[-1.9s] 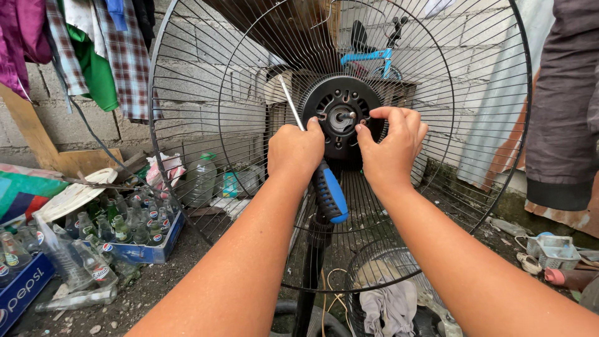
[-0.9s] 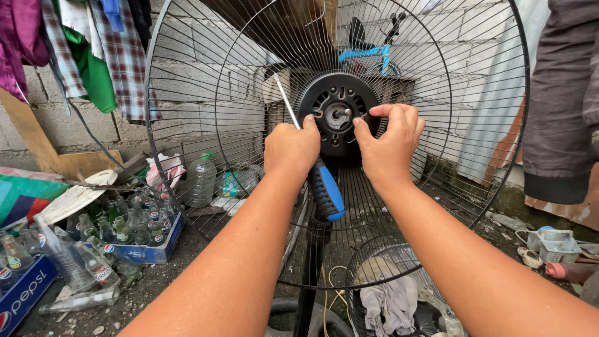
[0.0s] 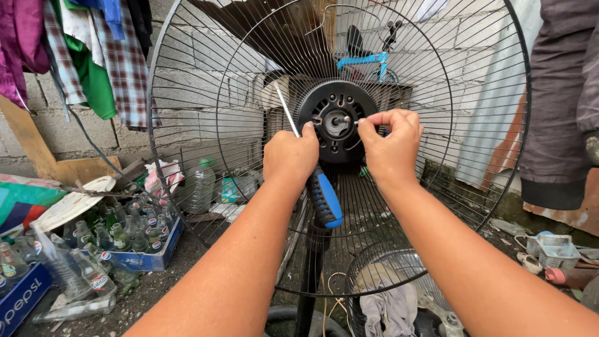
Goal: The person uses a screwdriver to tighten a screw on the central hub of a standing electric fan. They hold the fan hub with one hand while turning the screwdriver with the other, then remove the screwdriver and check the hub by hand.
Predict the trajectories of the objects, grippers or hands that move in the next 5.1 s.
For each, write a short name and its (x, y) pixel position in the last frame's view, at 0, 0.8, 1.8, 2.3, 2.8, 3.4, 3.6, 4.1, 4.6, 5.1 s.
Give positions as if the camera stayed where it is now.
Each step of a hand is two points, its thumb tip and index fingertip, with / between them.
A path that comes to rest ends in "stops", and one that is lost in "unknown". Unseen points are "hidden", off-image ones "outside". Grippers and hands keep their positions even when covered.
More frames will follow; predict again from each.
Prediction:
small metal screw: (357, 123) (364, 126) (337, 143) stops
left hand: (309, 125)/(301, 148) (321, 130)/(302, 146) stops
right hand: (361, 124)/(370, 126) (365, 132)/(372, 129) (338, 144)/(344, 145) (333, 150)/(346, 141) (335, 147)/(341, 139) (331, 146)/(349, 145) (335, 144)/(348, 151) (332, 144)/(347, 154) (333, 144)/(347, 153) (336, 144)/(345, 143)

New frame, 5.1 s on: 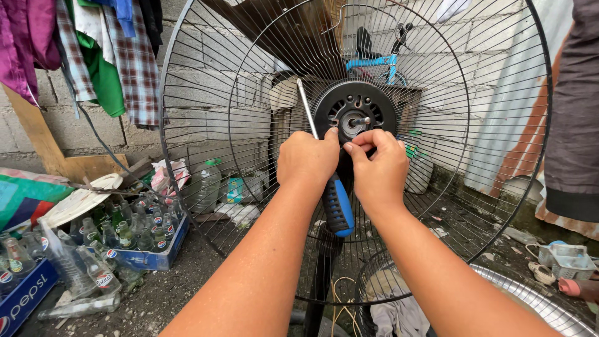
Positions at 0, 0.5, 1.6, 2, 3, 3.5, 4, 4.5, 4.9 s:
blue and black screwdriver: (325, 164) (324, 163) (325, 165) (324, 166) (323, 167) (323, 162) (330, 141) (312, 137) (308, 138)
left hand: (335, 131)/(318, 152) (333, 131)/(318, 152) (335, 130)/(321, 155) (335, 130)/(322, 155) (335, 131)/(321, 156) (321, 124)/(316, 148) (317, 112)/(326, 128) (301, 92)/(310, 121) (289, 91)/(302, 125)
right hand: (348, 145)/(357, 145) (347, 151)/(357, 150) (348, 149)/(358, 148) (348, 154)/(357, 140) (356, 149)/(365, 148) (369, 135)/(374, 126) (362, 131)/(354, 133) (351, 144)/(358, 135) (337, 139)/(334, 136)

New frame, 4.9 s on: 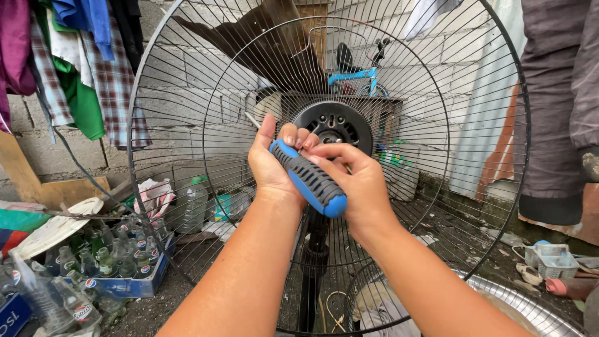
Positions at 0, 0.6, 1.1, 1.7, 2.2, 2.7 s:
blue and black screwdriver: (288, 159) (287, 158) (290, 157) (297, 144) stops
small metal screw: hidden (294, 143) (348, 140) (352, 146) (350, 144) hidden
left hand: (267, 114)/(282, 147) (268, 115)/(282, 143) (272, 111)/(285, 139) (268, 107)/(288, 131) stops
right hand: (316, 159)/(314, 156) (301, 150)/(304, 142) (353, 142)/(355, 143) (354, 148)/(356, 148) (351, 146)/(355, 149) (347, 147)/(359, 146)

